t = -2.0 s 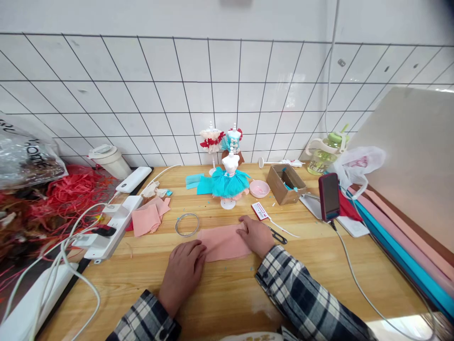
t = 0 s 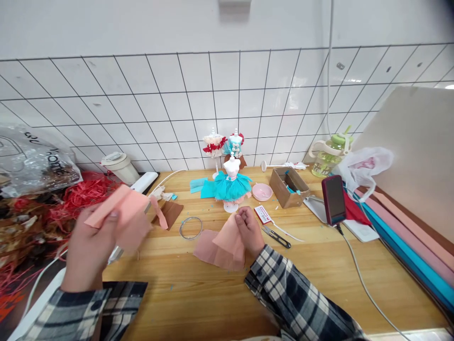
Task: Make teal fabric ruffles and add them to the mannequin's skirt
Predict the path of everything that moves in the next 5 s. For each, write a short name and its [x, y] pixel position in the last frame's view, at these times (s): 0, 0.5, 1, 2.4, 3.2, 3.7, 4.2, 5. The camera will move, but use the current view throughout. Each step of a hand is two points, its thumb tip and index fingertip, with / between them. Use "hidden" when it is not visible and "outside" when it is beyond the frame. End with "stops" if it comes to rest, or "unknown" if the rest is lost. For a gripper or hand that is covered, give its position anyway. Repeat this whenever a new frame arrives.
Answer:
pink fabric strip: [223, 244] [233, 271] [288, 300] [273, 276] [284, 276] [234, 267] [218, 243] [230, 256]
folded pink fabric sheet: [124, 215] [199, 241] [243, 284] [222, 268] [202, 276] [234, 288] stops
small pink fabric rectangle: hidden hidden [216, 241] [196, 237] stops
left hand: [110, 211]/[99, 208] [192, 234]/[200, 225] [227, 269]/[234, 256] [223, 255]/[231, 248] [198, 241]/[198, 231] unknown
right hand: [237, 216]/[234, 218] [218, 254]/[216, 247] [263, 296]/[251, 282] [260, 249]/[248, 248] [267, 238]/[257, 231] [243, 231]/[247, 228] [238, 234]/[233, 228] [232, 224]/[232, 223]

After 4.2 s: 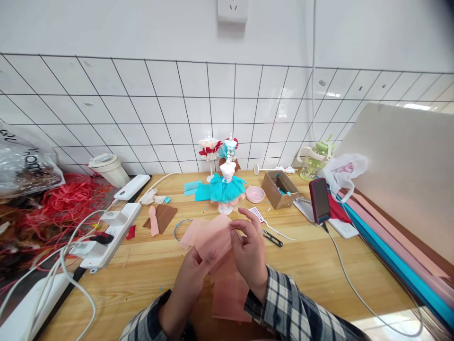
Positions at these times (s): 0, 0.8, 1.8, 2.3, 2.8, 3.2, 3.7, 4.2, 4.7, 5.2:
pink fabric strip: [216, 242] [228, 254] [222, 266] [212, 248] [213, 253] [215, 260] [207, 249] [209, 259] stops
black thread snips: [272, 238] [272, 238] [272, 238] [272, 238] [272, 238] [272, 238] [270, 237] [235, 252] [234, 255] [232, 255]
left hand: [214, 243]/[222, 234] [232, 263]/[236, 250] [212, 246]/[217, 237] [212, 248]/[219, 247] [213, 249]/[219, 243] [217, 253]/[224, 242] [205, 237]/[211, 234] [209, 262]/[215, 237] [213, 263]/[218, 240] [212, 265]/[218, 240]
right hand: [236, 233]/[231, 227] [230, 222]/[230, 223] [227, 246]/[229, 239] [219, 250]/[221, 253] [226, 243]/[226, 243] [231, 245]/[231, 239] [275, 236]/[274, 237] [238, 247]/[241, 261] [234, 239]/[238, 266] [233, 240]/[238, 265]

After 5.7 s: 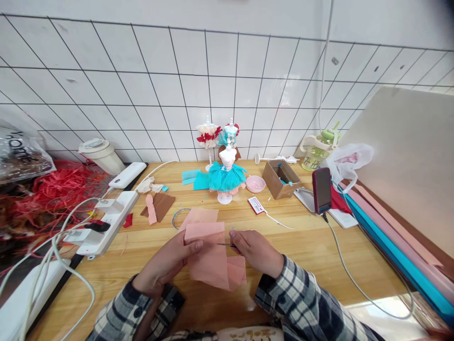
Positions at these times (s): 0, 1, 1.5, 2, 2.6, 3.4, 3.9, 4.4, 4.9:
pink fabric strip: [208, 252] [213, 249] [215, 248] [218, 249] [220, 248] [216, 245] [216, 245] [213, 244] [212, 244]
black thread snips: [228, 244] [226, 249] [226, 250] [225, 251] [223, 253] [221, 255] [223, 253] [221, 256] [221, 251]
left hand: [205, 247]/[215, 227] [217, 257]/[222, 232] [220, 260]/[226, 235] [224, 261]/[228, 236] [229, 266]/[232, 237] [224, 263]/[226, 237] [221, 262]/[222, 240] [223, 266]/[226, 248] [217, 259]/[218, 247]
right hand: [230, 231]/[238, 254] [227, 236]/[232, 259] [227, 236]/[233, 261] [228, 238]/[234, 259] [224, 241]/[231, 258] [223, 244]/[232, 259] [226, 242]/[233, 257] [220, 246]/[228, 257] [224, 239]/[233, 254]

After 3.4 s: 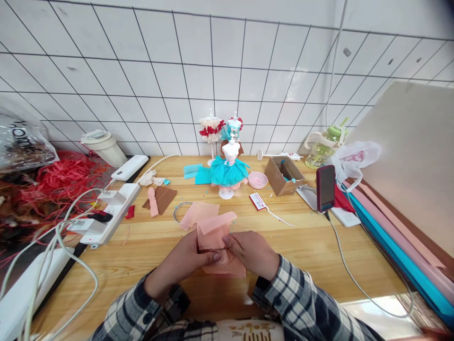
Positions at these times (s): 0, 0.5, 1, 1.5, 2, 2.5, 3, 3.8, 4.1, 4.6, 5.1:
pink fabric strip: [216, 239] [217, 238] [214, 238] [213, 238] [214, 239] [214, 236] [214, 235] [215, 234] [215, 236] [242, 221] [248, 217]
folded pink fabric sheet: [233, 270] [233, 270] [233, 270] [233, 270] [233, 270] [233, 270] [233, 270] [233, 270] [233, 270] [233, 270] [232, 257]
black thread snips: [222, 248] [224, 246] [221, 249] [222, 245] [222, 247] [221, 247] [220, 247] [220, 247] [219, 248] [257, 223] [247, 243]
left hand: [224, 256]/[227, 231] [221, 255]/[223, 234] [223, 259]/[227, 241] [217, 252]/[218, 240] [221, 257]/[221, 243] [222, 256]/[222, 245] [221, 259]/[224, 249] [225, 257]/[220, 253] [222, 260]/[220, 253] [219, 246]/[219, 232] [224, 242]/[222, 249]
right hand: [224, 237]/[232, 253] [227, 236]/[234, 251] [221, 240]/[228, 251] [225, 233]/[233, 248] [226, 234]/[230, 249] [223, 238]/[229, 248] [219, 239]/[224, 249] [221, 237]/[228, 250] [219, 237]/[228, 251] [260, 218]/[263, 231] [251, 234]/[248, 240]

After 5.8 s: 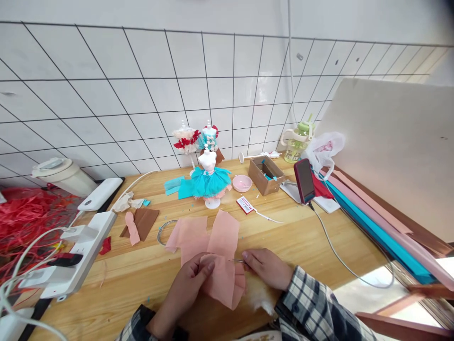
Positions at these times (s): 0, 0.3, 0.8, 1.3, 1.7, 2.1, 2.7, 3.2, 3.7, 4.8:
pink fabric strip: [224, 234] [224, 234] [224, 234] [224, 234] [224, 234] [224, 234] [224, 234] [224, 234] [224, 234] [217, 269]
folded pink fabric sheet: [224, 280] [228, 286] [227, 292] [227, 293] [226, 295] [227, 297] [228, 299] [227, 299] [221, 294] [222, 282]
black thread snips: [241, 260] [239, 267] [236, 273] [238, 274] [235, 277] [235, 277] [236, 279] [234, 278] [252, 236] [262, 226]
left hand: [214, 263]/[220, 259] [217, 276]/[222, 272] [214, 289]/[222, 285] [217, 291]/[224, 287] [217, 295]/[226, 290] [216, 296]/[226, 292] [214, 299]/[227, 293] [216, 299]/[226, 296] [208, 295]/[211, 298] [198, 243]/[211, 233]
right hand: [243, 254]/[248, 272] [241, 259]/[248, 277] [238, 265]/[243, 281] [241, 266]/[245, 284] [238, 269]/[245, 285] [238, 269]/[246, 286] [238, 271]/[245, 284] [237, 273]/[244, 282] [253, 250]/[245, 231] [224, 229]/[223, 232]

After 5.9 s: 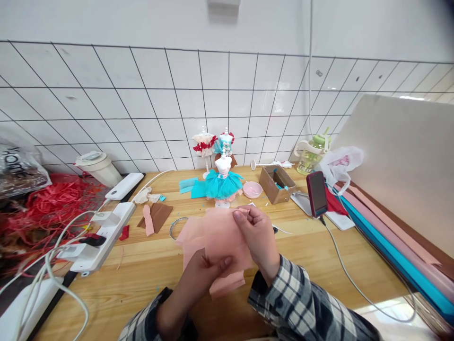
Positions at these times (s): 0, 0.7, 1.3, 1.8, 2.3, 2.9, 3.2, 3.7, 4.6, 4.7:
pink fabric strip: [226, 240] [219, 234] [210, 252] [210, 249] [212, 252] stops
black thread snips: [275, 230] [275, 230] [264, 241] [248, 245] [241, 253] [237, 256] [240, 252] [236, 258] [231, 261] [231, 262]
left hand: [235, 260]/[237, 263] [218, 244]/[228, 244] [207, 243]/[210, 234] [215, 251]/[214, 238] [216, 256]/[216, 239] [221, 264]/[218, 241] [221, 266]/[217, 243] [224, 271]/[220, 246] [226, 269]/[224, 248] [226, 268]/[224, 249]
right hand: [235, 212]/[234, 215] [229, 250]/[236, 253] [269, 242]/[264, 243] [249, 235]/[256, 258] [239, 241]/[249, 262] [237, 246]/[247, 262] [241, 241]/[249, 262] [236, 247]/[245, 264] [231, 253]/[240, 264] [231, 253]/[239, 264]

